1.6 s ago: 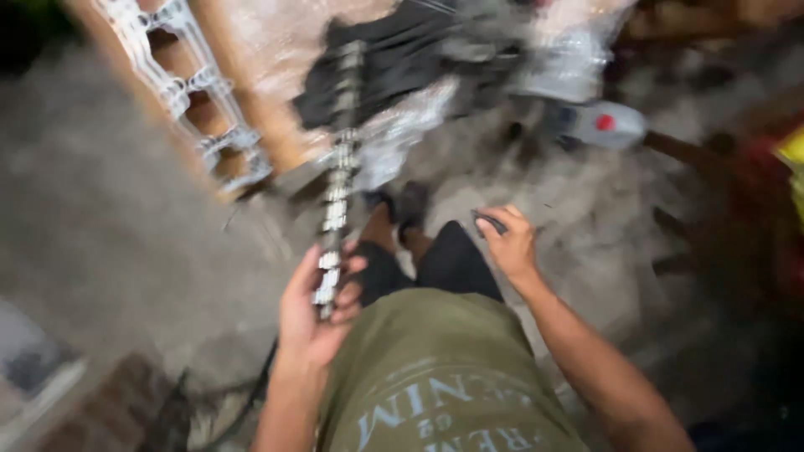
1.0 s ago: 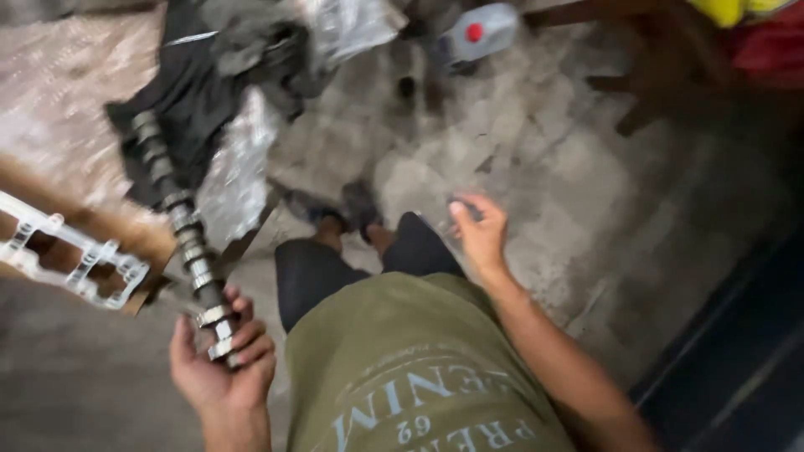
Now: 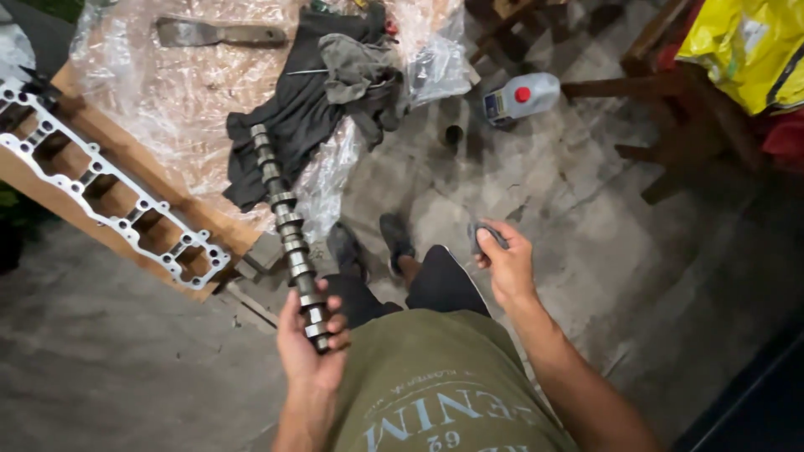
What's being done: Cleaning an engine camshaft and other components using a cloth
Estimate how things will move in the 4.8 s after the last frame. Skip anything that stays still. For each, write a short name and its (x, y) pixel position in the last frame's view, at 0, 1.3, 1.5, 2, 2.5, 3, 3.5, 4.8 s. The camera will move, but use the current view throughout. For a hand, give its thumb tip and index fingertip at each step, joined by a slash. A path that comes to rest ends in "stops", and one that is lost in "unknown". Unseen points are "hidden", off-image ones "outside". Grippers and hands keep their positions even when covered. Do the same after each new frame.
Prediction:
steel camshaft: (290, 230) (267, 228) (259, 218) (262, 204) (258, 200) (265, 158) (276, 130) (238, 211)
small grey piece of sandpaper: (485, 236) (513, 289) (510, 281) (527, 288) (515, 209) (504, 184) (512, 179) (254, 236)
left hand: (297, 292)/(321, 285) (248, 293)/(281, 288) (239, 289)/(270, 288) (242, 287)/(259, 266) (276, 270)/(228, 230) (317, 199)/(288, 163) (292, 166)/(272, 136) (282, 295)/(245, 281)
right hand: (481, 232)/(481, 223) (523, 287)/(521, 291) (521, 276)/(522, 280) (536, 290)/(538, 292) (520, 206)/(525, 214) (511, 176)/(519, 186) (522, 169)/(525, 175) (261, 238)/(257, 230)

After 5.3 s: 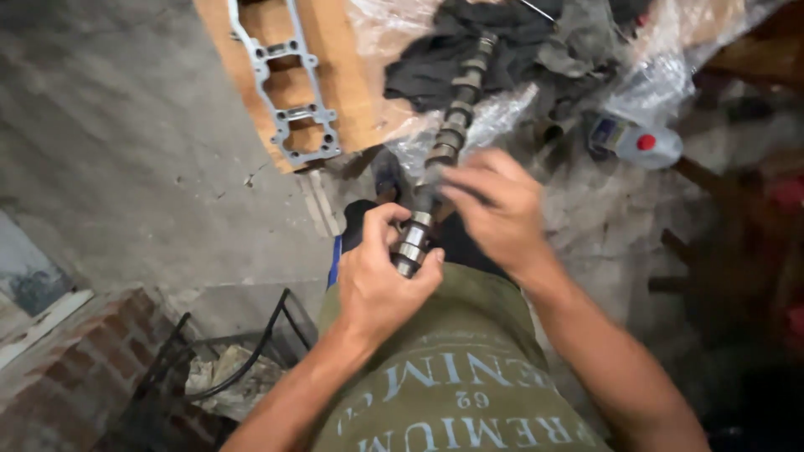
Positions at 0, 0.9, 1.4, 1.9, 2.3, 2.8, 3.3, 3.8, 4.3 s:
steel camshaft: (445, 151) (448, 147) (452, 139) (449, 139) (446, 145) (437, 139) (436, 143) (426, 128) (418, 125)
small grey piece of sandpaper: (440, 180) (466, 172) (449, 162) (450, 148) (428, 167) (467, 205) (392, 193) (391, 160) (466, 184)
left hand: (436, 259)/(403, 214) (422, 259)/(401, 233) (408, 252)/(406, 240) (401, 244)/(400, 233) (406, 235)/(410, 229) (399, 236)/(379, 211) (404, 234)/(368, 159) (396, 226)/(363, 199) (368, 215)/(338, 208)
right hand: (443, 182)/(441, 171) (467, 175)/(466, 168) (450, 162)/(448, 152) (435, 149)/(434, 140) (417, 166)/(415, 156) (463, 204)/(462, 195) (393, 192)/(392, 183) (410, 167)/(401, 150) (463, 181)/(461, 163)

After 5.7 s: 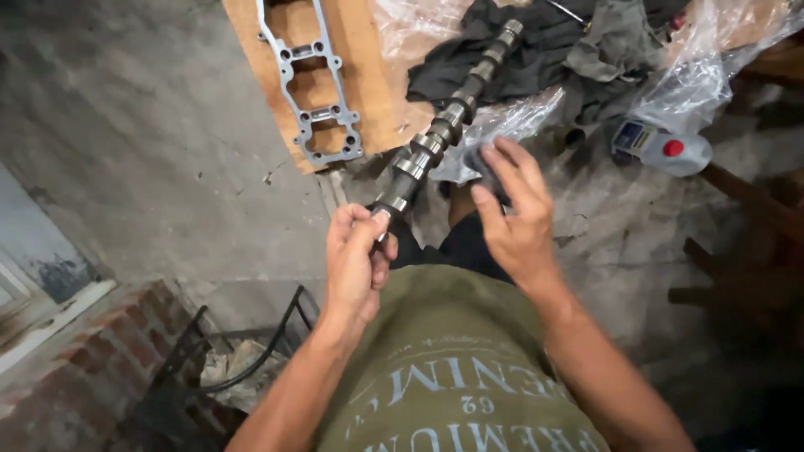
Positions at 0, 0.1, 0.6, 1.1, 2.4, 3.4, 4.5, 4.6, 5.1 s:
steel camshaft: (443, 129) (447, 131) (444, 134) (449, 139) (449, 143) (444, 143) (443, 150) (445, 141) (444, 143)
small grey piece of sandpaper: (484, 169) (452, 167) (459, 196) (434, 195) (489, 190) (446, 194) (394, 196) (417, 207) (478, 218)
left hand: (380, 214)/(367, 215) (387, 218)/(373, 216) (380, 214)/(378, 216) (385, 224)/(406, 241) (391, 224)/(418, 246) (387, 221)/(417, 248) (382, 208)/(422, 241) (378, 208)/(419, 243) (379, 213)/(414, 245)
right hand: (478, 182)/(485, 149) (460, 174)/(455, 148) (457, 199)/(461, 173) (430, 204)/(436, 182) (491, 193)/(493, 178) (449, 206)/(446, 192) (407, 205)/(391, 192) (432, 224)/(417, 210) (480, 222)/(479, 202)

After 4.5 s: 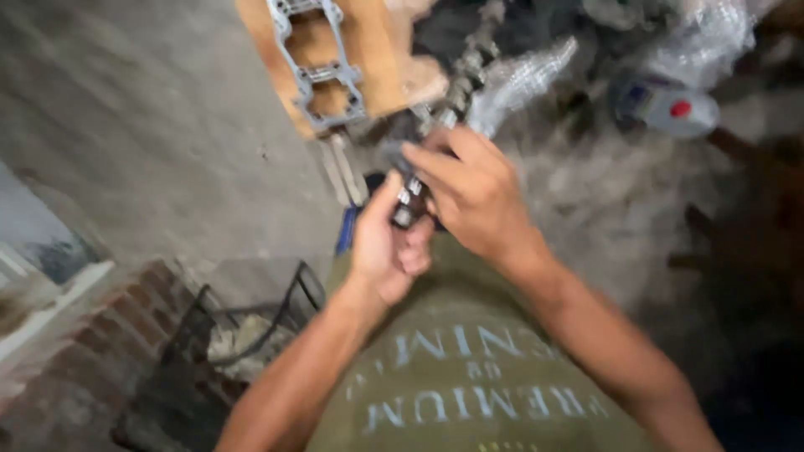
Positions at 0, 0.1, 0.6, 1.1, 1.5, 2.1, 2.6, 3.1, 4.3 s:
steel camshaft: (452, 107) (455, 97) (452, 100) (452, 105) (454, 112) (456, 115) (463, 118) (474, 116) (466, 111)
small grey piece of sandpaper: (404, 156) (427, 167) (489, 179) (456, 163) (453, 165) (484, 173) (431, 217) (440, 221) (431, 214)
left hand: (391, 170)/(431, 205) (387, 171)/(429, 207) (387, 177)/(424, 209) (394, 186)/(427, 213) (389, 172)/(410, 181) (384, 146)/(452, 165) (391, 145)/(462, 175) (399, 148)/(475, 183) (437, 153)/(480, 170)
right hand: (418, 165)/(401, 151) (443, 184)/(427, 170) (491, 183)/(489, 161) (467, 153)/(452, 140) (467, 158)/(459, 144) (500, 172)/(496, 153) (438, 232)/(433, 217) (449, 235)/(443, 224) (441, 229)/(441, 216)

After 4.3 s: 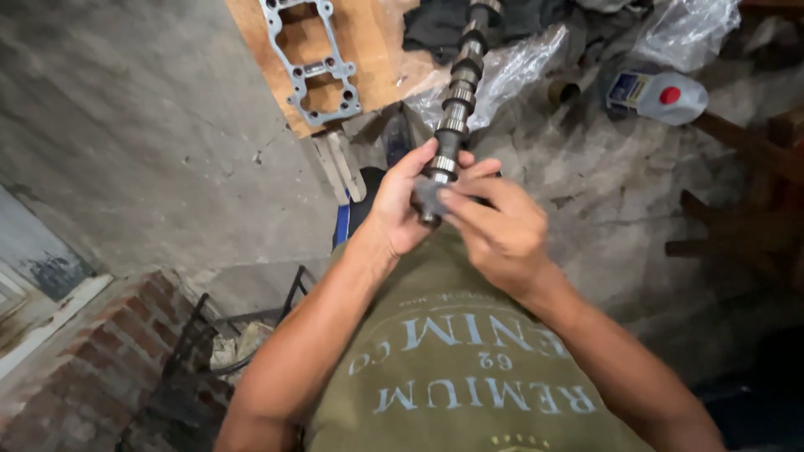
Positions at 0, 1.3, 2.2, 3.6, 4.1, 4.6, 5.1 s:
small grey piece of sandpaper: (431, 196) (488, 168) (489, 197) (437, 121) (503, 170) (489, 168) (439, 159)
left hand: (434, 137)/(478, 152) (431, 147)/(463, 163) (441, 152)/(481, 164) (392, 128)/(441, 164) (401, 123)/(435, 161) (412, 145)/(446, 174) (425, 138)/(440, 162)
right hand: (442, 211)/(441, 197) (492, 179)/(493, 163) (496, 206)/(492, 199) (446, 138)/(439, 127) (512, 181)/(510, 171) (493, 181)/(497, 163) (441, 176)/(440, 165)

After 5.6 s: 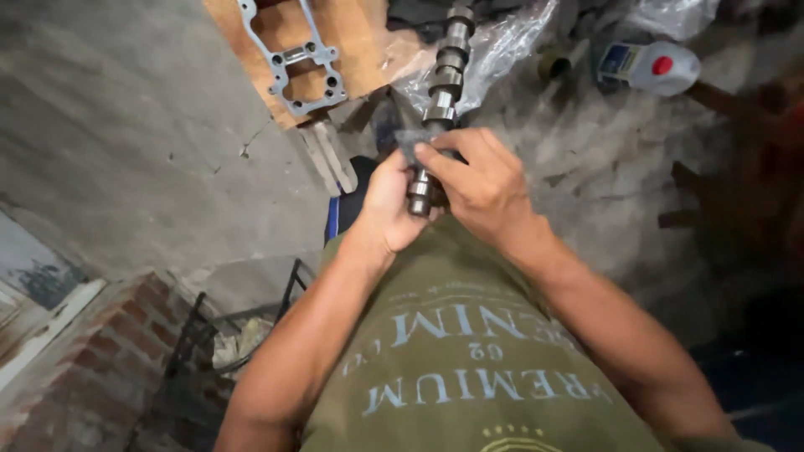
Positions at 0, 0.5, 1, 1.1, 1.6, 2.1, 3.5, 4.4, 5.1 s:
steel camshaft: (446, 82) (452, 70) (451, 67) (448, 63) (457, 58) (453, 49) (500, 13) (509, 21) (312, 214)
small grey piece of sandpaper: (413, 146) (430, 136) (432, 173) (445, 185) (458, 183) (482, 194) outside stops
left hand: (418, 140)/(437, 159) (394, 123)/(449, 138) (412, 125)/(470, 135) (415, 124)/(473, 134) (427, 123)/(478, 133) (420, 89)/(480, 107) (507, 80)/(533, 93) (386, 11)/outside (352, 219)/(347, 217)
right hand: (434, 159)/(421, 153) (445, 161)/(431, 148) (440, 192)/(435, 181) (450, 206)/(445, 195) (478, 205)/(461, 195) (496, 215)/(490, 207) (523, 16)/(497, 37) outside outside

